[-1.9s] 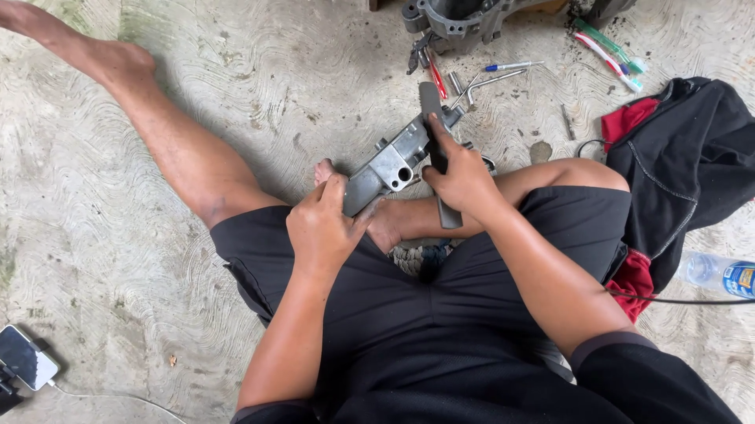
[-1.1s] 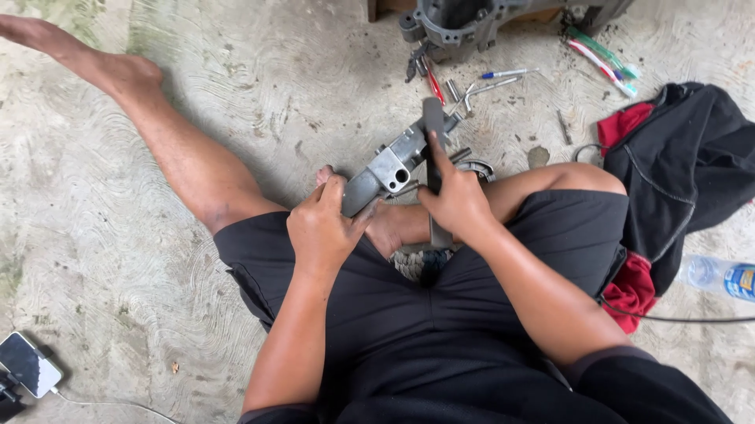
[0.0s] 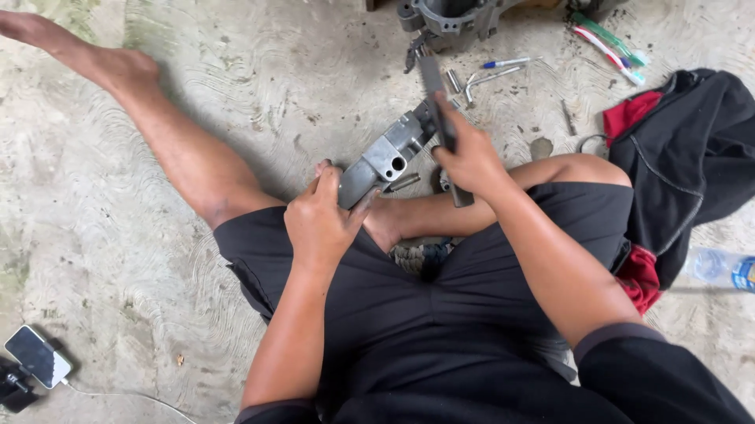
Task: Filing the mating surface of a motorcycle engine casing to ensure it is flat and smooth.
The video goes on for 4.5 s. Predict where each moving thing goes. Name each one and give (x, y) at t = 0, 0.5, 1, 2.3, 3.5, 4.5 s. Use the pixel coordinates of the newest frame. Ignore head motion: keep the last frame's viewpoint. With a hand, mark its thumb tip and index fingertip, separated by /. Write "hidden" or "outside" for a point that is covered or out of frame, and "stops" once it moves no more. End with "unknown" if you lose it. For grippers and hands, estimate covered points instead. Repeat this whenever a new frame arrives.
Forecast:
flat dark grey file: (445, 130) (438, 167) (441, 164) (452, 146) (468, 127) (465, 116)
right hand: (436, 152)/(433, 95) (432, 190)/(434, 138) (432, 185)/(427, 132) (459, 167)/(437, 129) (460, 148)/(450, 107) (466, 136)/(447, 96)

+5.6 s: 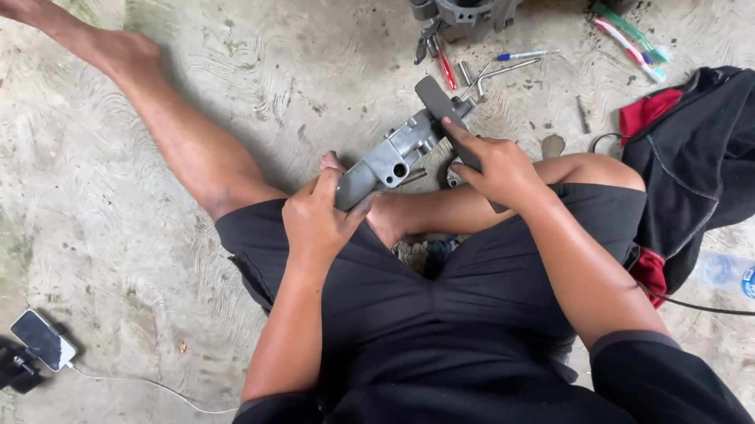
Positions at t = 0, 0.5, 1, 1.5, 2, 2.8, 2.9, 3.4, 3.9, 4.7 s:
flat dark grey file: (464, 144) (455, 139) (421, 156) (416, 191) (416, 183) (393, 223) (399, 222) (407, 219) (393, 205) (387, 225)
left hand: (375, 195)/(340, 180) (387, 210)/(350, 193) (377, 202)/(341, 187) (381, 205)/(350, 188) (377, 214)/(359, 186) (374, 204)/(343, 191) (369, 208)/(341, 192) (365, 201)/(336, 193) (369, 203)/(339, 193) (362, 197)/(337, 194)
right hand: (454, 169)/(445, 128) (453, 161)/(434, 113) (427, 192)/(409, 145) (428, 221)/(405, 187) (422, 217)/(406, 177) (392, 254)/(376, 216) (398, 247)/(390, 210) (409, 249)/(395, 208) (396, 236)/(386, 195) (385, 248)/(371, 216)

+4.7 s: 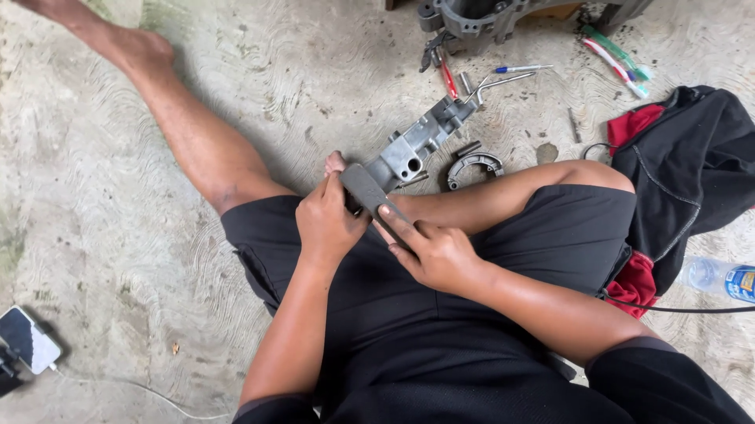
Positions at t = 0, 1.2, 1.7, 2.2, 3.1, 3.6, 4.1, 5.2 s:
flat dark grey file: (395, 221) (403, 207) (403, 215) (392, 224) (399, 217) (396, 219) (389, 220) (395, 224)
left hand: (370, 194)/(346, 190) (373, 197)/(347, 184) (369, 196)/(347, 176) (356, 192)/(343, 169) (373, 195)/(345, 176) (374, 192)/(347, 171) (372, 193)/(345, 178) (374, 195)/(346, 177)
right hand: (392, 244)/(381, 211) (396, 235)/(393, 191) (391, 240)/(386, 198) (390, 250)/(381, 212) (383, 244)/(385, 206) (391, 244)/(382, 206) (390, 247)/(379, 209) (398, 247)/(392, 207)

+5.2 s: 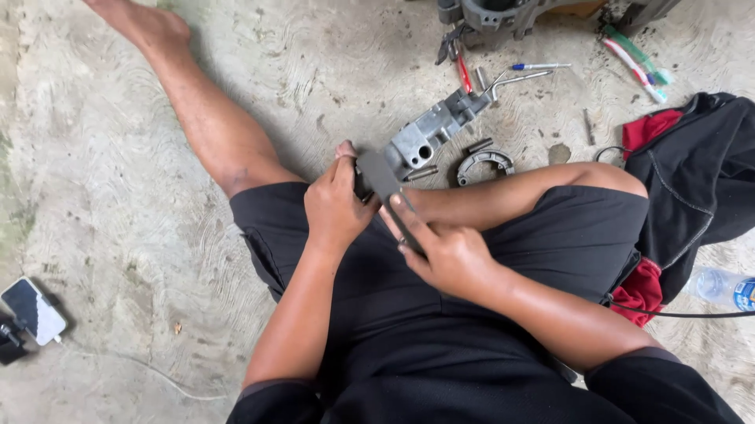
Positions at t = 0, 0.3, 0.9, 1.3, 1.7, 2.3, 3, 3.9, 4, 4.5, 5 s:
flat dark grey file: (402, 216) (406, 216) (419, 201) (412, 219) (406, 219) (418, 199) (418, 202) (420, 198) (415, 215) (415, 217) (426, 199)
right hand: (404, 239)/(400, 198) (407, 241)/(395, 205) (415, 225)/(406, 187) (408, 238)/(409, 211) (402, 241)/(393, 199) (417, 222)/(407, 183) (411, 227)/(405, 185) (416, 226)/(408, 182) (413, 240)/(400, 200) (411, 242)/(400, 205) (416, 229)/(411, 182)

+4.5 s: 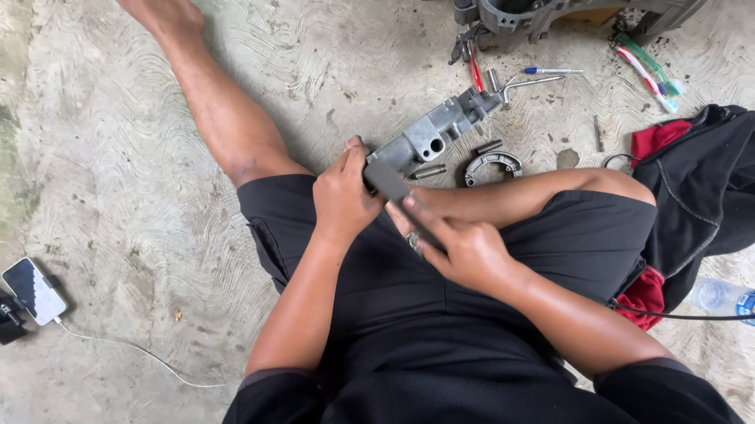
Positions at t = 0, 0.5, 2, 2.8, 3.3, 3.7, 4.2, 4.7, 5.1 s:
grey metal engine casing: (429, 133) (428, 139) (427, 138) (429, 136) (430, 142) (430, 142) (429, 152) (430, 159) (432, 158)
flat dark grey file: (422, 218) (434, 201) (430, 219) (431, 219) (456, 199) (475, 160) (472, 163) (454, 194) (474, 167)
left hand: (388, 178)/(366, 155) (396, 179)/(366, 154) (384, 182)/(368, 161) (390, 183)/(367, 159) (398, 190)/(371, 164) (401, 189)/(372, 164) (407, 197)/(384, 181) (410, 200)/(382, 183) (409, 205)/(387, 188)
right hand: (417, 243)/(408, 206) (423, 230)/(420, 183) (423, 246)/(422, 211) (428, 242)/(419, 207) (453, 230)/(445, 177) (476, 180)/(471, 140) (471, 147)/(486, 116) (444, 157)/(447, 121) (501, 120)/(501, 81)

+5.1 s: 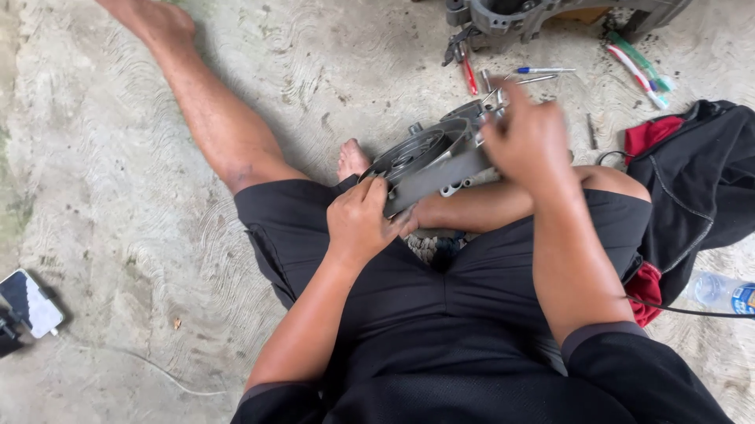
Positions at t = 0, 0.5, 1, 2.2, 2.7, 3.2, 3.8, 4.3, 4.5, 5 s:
grey metal engine casing: (427, 157) (423, 162) (426, 162) (430, 163) (431, 165) (428, 159) (429, 158) (432, 157) (428, 158) (421, 143)
flat dark grey file: (470, 164) (462, 188) (458, 194) (478, 180) (465, 184) (474, 163) (473, 167) (485, 167) (473, 178) (590, 141)
left hand: (406, 204)/(383, 188) (400, 200)/(385, 189) (404, 202)/(386, 187) (402, 202)/(388, 192) (410, 208)/(385, 189) (405, 206)/(381, 192) (399, 209)/(382, 189) (397, 205)/(380, 189) (388, 205)/(377, 182) (394, 184)/(361, 176)
right hand: (496, 116)/(495, 77) (459, 153)/(460, 106) (464, 150)/(453, 107) (476, 144)/(473, 94) (476, 135)/(473, 86) (499, 116)/(506, 59) (492, 123)/(503, 63) (496, 128)/(501, 67) (478, 132)/(494, 75) (622, 104)/(603, 96)

